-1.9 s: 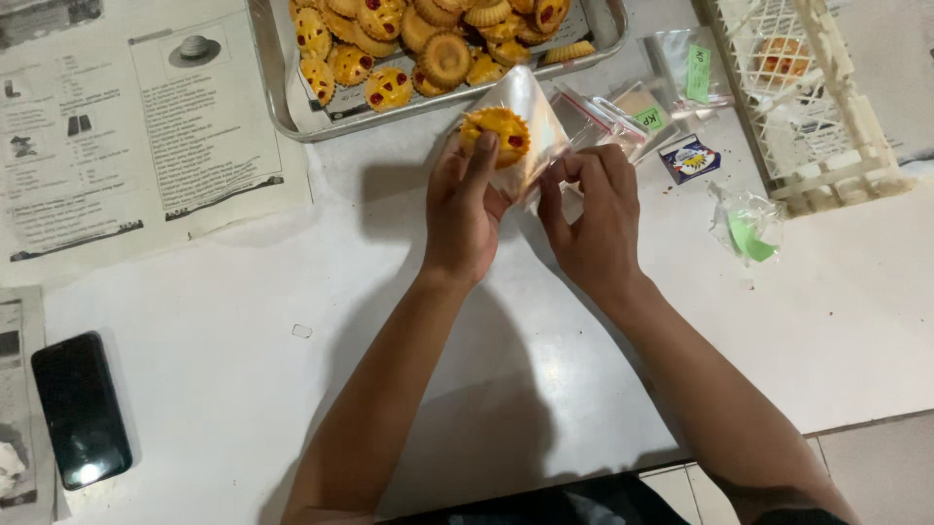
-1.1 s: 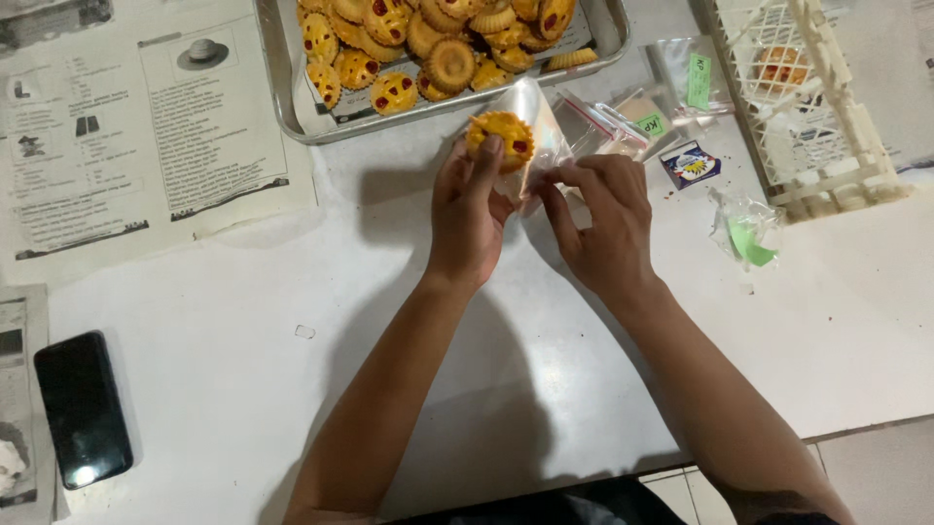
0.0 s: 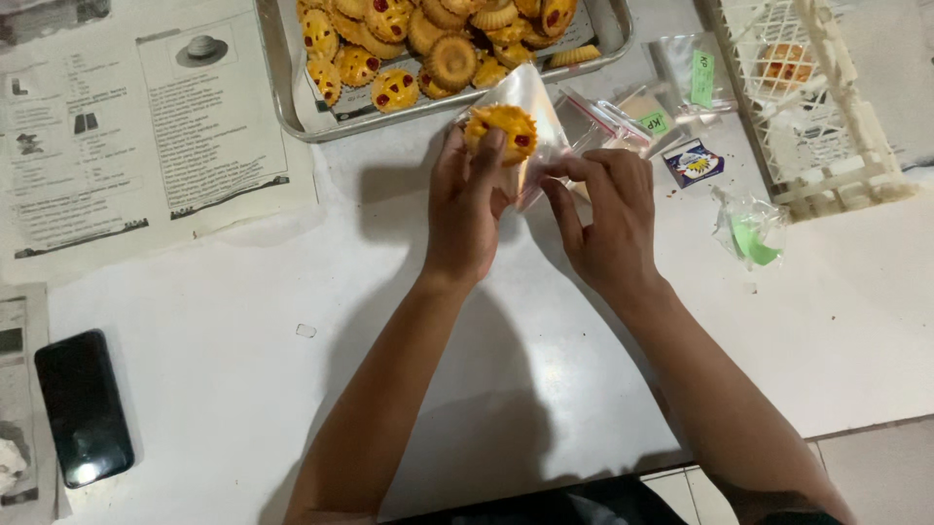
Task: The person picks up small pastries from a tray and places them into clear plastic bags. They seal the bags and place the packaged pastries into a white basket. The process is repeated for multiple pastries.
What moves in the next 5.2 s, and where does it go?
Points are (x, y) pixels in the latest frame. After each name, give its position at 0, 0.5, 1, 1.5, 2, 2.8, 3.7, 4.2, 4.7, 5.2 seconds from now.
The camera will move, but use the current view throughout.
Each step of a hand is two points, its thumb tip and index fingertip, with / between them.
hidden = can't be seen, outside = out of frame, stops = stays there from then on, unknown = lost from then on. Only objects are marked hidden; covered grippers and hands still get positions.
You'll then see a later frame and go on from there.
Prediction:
small yellow fluted pastry with red topping: (501, 134) (507, 142) (501, 143) (498, 136) (494, 139) (474, 123) (470, 118) (611, 130) (515, 221) (453, 251)
stack of clear plastic bags with pink strips: (530, 125) (534, 136) (533, 160) (523, 137) (527, 155) (517, 129) (512, 107) (602, 151) stops
single clear plastic bag: hidden hidden hidden hidden hidden (549, 180) (570, 153) (669, 117) (583, 184) (495, 211)
left hand: (494, 132)/(499, 114) (505, 138)/(507, 125) (502, 132)/(501, 145) (496, 131)/(496, 125) (484, 124)/(490, 134) (464, 113)/(482, 106) (458, 116)/(473, 94) (613, 124)/(599, 125) (512, 221)/(515, 189) (455, 256)/(452, 239)
right hand: (555, 178)/(557, 173) (553, 187)/(558, 188) (546, 204)/(549, 205) (538, 185)/(545, 180) (530, 219)/(535, 217) (563, 176)/(586, 188) (580, 153)/(605, 133) (719, 104)/(727, 104) (597, 155)/(596, 140) (529, 206)/(530, 184)

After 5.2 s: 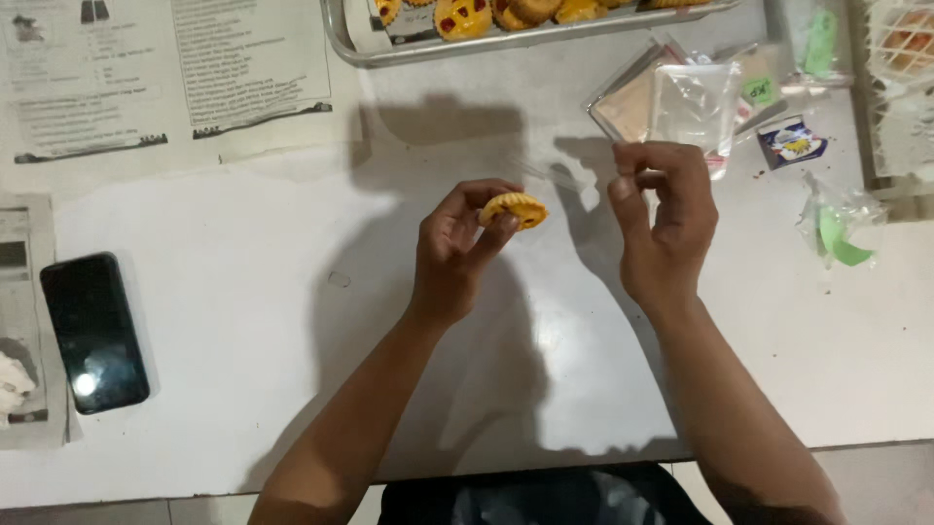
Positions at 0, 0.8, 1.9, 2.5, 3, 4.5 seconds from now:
small yellow fluted pastry with red topping: (514, 211) (551, 222) (558, 235) (559, 256) (546, 250) (537, 258)
single clear plastic bag: (572, 172) (546, 185) (543, 194) (533, 215) (513, 208) (506, 206)
left hand: (516, 218)/(512, 197) (517, 225)/(512, 203) (497, 224)/(499, 225) (520, 245)/(522, 189) (519, 231)/(483, 235) (510, 218)/(478, 202)
right hand: (616, 170)/(619, 144) (551, 224)/(571, 205) (567, 234)/(556, 218) (560, 262)/(557, 239) (544, 258)/(545, 231) (537, 262)/(537, 244)

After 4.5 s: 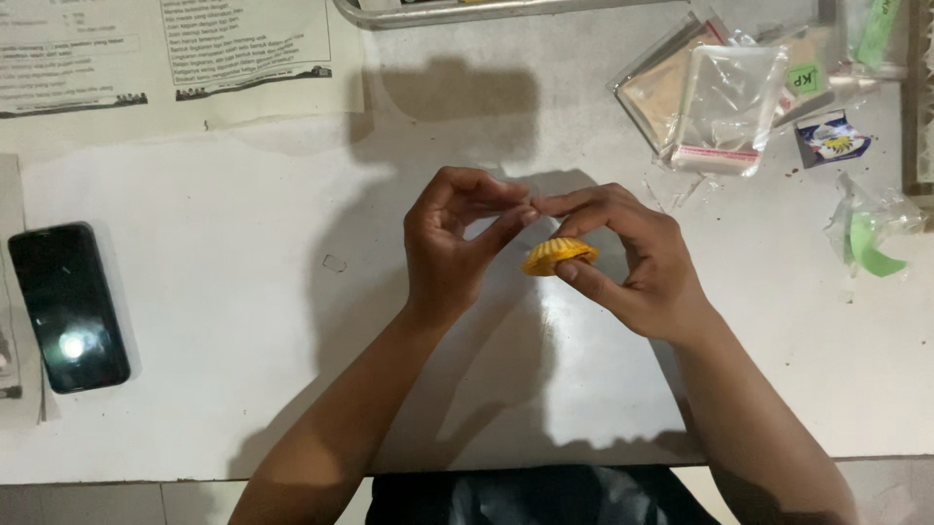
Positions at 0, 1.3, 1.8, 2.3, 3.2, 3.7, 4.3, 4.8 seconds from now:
small yellow fluted pastry with red topping: (559, 257) (557, 254) (559, 256) (580, 242) (580, 253) (574, 250) (593, 213) (576, 211)
single clear plastic bag: (528, 198) (530, 201) (525, 191) (527, 195) (533, 199) (524, 196) (530, 209) (537, 217)
left hand: (531, 212)/(497, 192) (537, 218)/(502, 196) (527, 204)/(509, 198) (538, 212)/(520, 200) (542, 216)/(524, 188) (540, 214)/(509, 191) (528, 202)/(508, 187) (545, 216)/(522, 199)
right hand: (559, 261)/(560, 241) (555, 257)/(559, 237) (553, 258)/(563, 241) (585, 241)/(574, 223) (579, 252)/(572, 240) (570, 252)/(570, 238) (590, 212)/(608, 181) (557, 230)/(566, 212)

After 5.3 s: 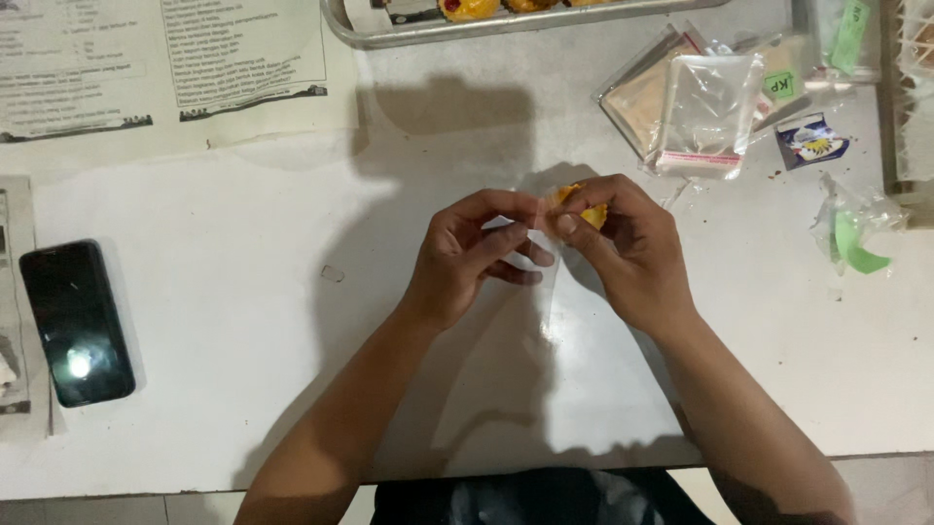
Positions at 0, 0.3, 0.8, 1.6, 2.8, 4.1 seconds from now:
single clear plastic bag: (543, 245) (547, 246) (551, 250) (554, 254) (557, 251) (574, 271)
left hand: (508, 216)/(539, 206) (550, 244)/(545, 219) (548, 239)/(539, 228) (549, 247)/(551, 239) (537, 247)/(547, 223) (551, 250)/(542, 242)
right hand: (564, 216)/(570, 213) (559, 221)/(566, 221) (556, 224)/(566, 226) (556, 233)/(559, 235) (559, 226)/(572, 227) (555, 235)/(567, 234)

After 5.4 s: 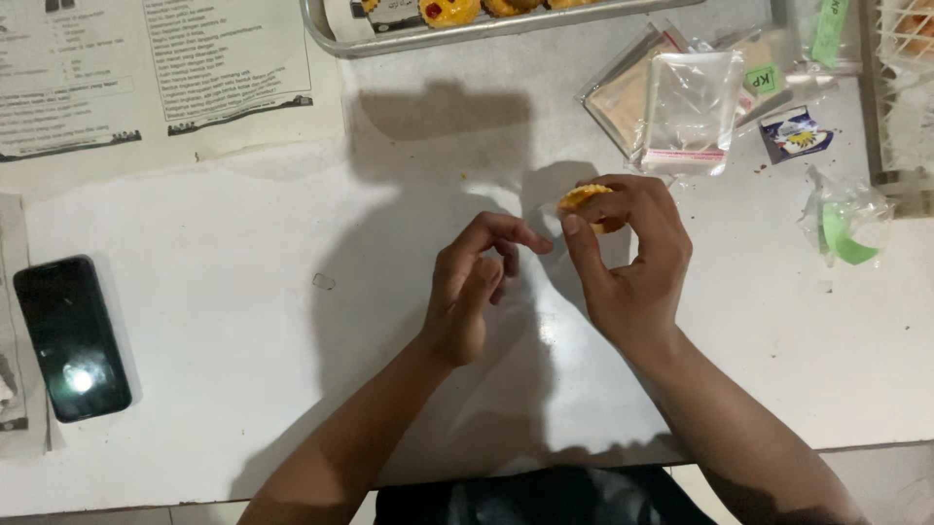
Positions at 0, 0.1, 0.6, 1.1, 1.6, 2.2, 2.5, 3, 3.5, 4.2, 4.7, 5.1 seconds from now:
small yellow fluted pastry with red topping: (588, 206) (592, 205) (558, 216) (549, 221) (569, 206) (575, 210) (572, 211) (583, 211) (563, 211) (572, 209) (568, 210) (545, 221)
single clear plastic bag: (549, 223) (547, 223) (526, 241) (519, 238) (535, 225) (525, 199) (524, 210) (529, 218) (531, 237) (535, 226) (532, 230) (534, 244)
left hand: (509, 258)/(534, 243) (524, 263)/(537, 227) (518, 240)/(518, 238) (524, 240)/(481, 211) (522, 240)/(532, 231) (529, 238)/(527, 234) (533, 248)/(528, 241) (536, 264)/(530, 256) (492, 249)/(563, 254) (533, 237)/(532, 242) (518, 246)/(535, 247) (529, 269)/(546, 257)
right hand: (570, 212)/(584, 224) (571, 209)/(583, 221) (556, 229)/(552, 225) (534, 248)/(540, 229) (541, 237)/(550, 223) (545, 225)/(546, 224) (552, 223)/(548, 231) (566, 220)/(563, 231) (554, 234)/(557, 234) (562, 219)/(561, 230) (545, 241)/(547, 227) (540, 253)/(532, 235)

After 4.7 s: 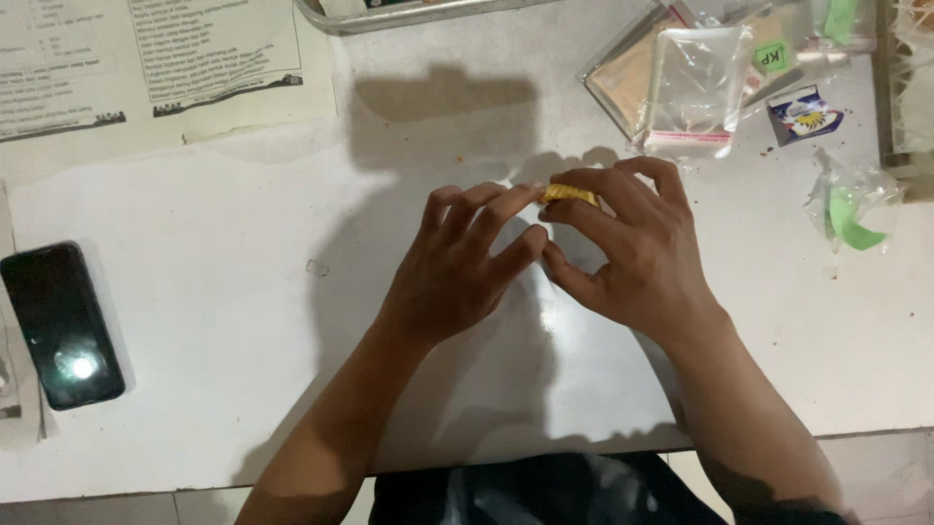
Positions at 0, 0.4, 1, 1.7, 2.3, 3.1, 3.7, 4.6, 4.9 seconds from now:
small yellow fluted pastry with red topping: (569, 194) (545, 206) (564, 199) (554, 198) (554, 206) (559, 206) (549, 207) (541, 216) (523, 218)
single clear plastic bag: (531, 214) (533, 229) (535, 215) (530, 215) (523, 211) (533, 225) (509, 219) (490, 211) (486, 212)
left hand: (517, 232)/(535, 232) (528, 255)/(546, 243) (485, 205)/(493, 208) (487, 196)/(491, 202) (480, 210)/(479, 206) (544, 237)/(532, 184) (517, 244)/(500, 263) (498, 215)/(498, 253) (489, 208)/(493, 243)
right hand: (544, 226)/(547, 212) (540, 239)/(532, 220) (561, 215)/(567, 214) (542, 216)/(539, 211) (536, 230)/(559, 233) (537, 235)/(549, 226) (527, 229)/(543, 233) (523, 236)/(529, 236) (527, 232)/(523, 229)

